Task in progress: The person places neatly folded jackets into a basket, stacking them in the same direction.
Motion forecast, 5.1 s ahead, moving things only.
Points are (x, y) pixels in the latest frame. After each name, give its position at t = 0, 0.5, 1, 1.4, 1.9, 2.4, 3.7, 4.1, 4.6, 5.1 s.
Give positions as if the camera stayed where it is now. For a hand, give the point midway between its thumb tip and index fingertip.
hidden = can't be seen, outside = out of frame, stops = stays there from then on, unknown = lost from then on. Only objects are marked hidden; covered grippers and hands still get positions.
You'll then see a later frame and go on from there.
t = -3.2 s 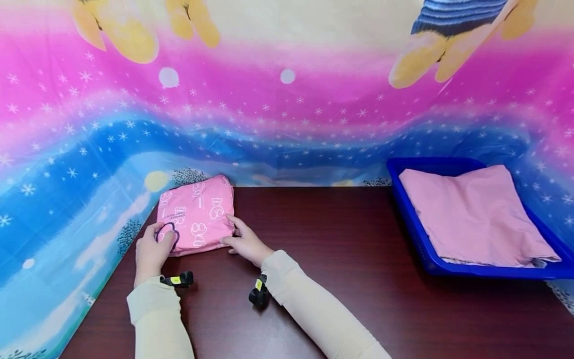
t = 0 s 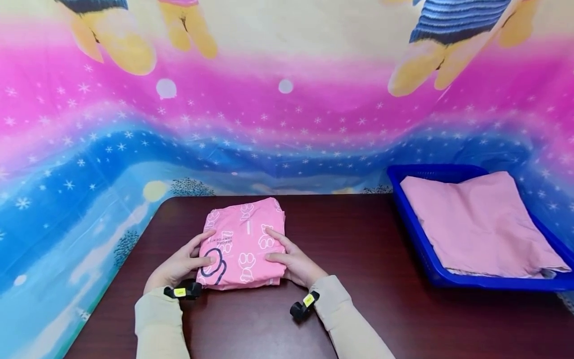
folded pink patterned jacket: (243, 244) (248, 244) (252, 244) (256, 245) (267, 241) (277, 233) (324, 220) (334, 219) (348, 214) (388, 213)
left hand: (215, 245) (222, 244) (227, 245) (232, 245) (242, 242) (250, 234) (294, 232) (303, 231) (317, 222) (354, 220)
right hand: (268, 243) (271, 244) (275, 246) (279, 247) (289, 243) (302, 236) (355, 222) (366, 218) (385, 210) (434, 210)

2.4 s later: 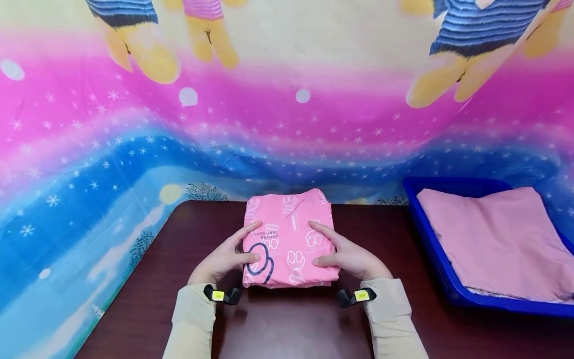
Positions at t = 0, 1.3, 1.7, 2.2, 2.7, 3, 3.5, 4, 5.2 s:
folded pink patterned jacket: (290, 239) (337, 228) (348, 228) (363, 223) (404, 224) (443, 227) (487, 226) (491, 230) (484, 234)
left hand: (263, 240) (307, 239) (316, 239) (331, 230) (369, 229) (408, 234) (456, 238) (468, 243) (476, 256)
right hand: (314, 244) (369, 232) (381, 228) (401, 220) (453, 222) (500, 226) (552, 228) (555, 231) (546, 243)

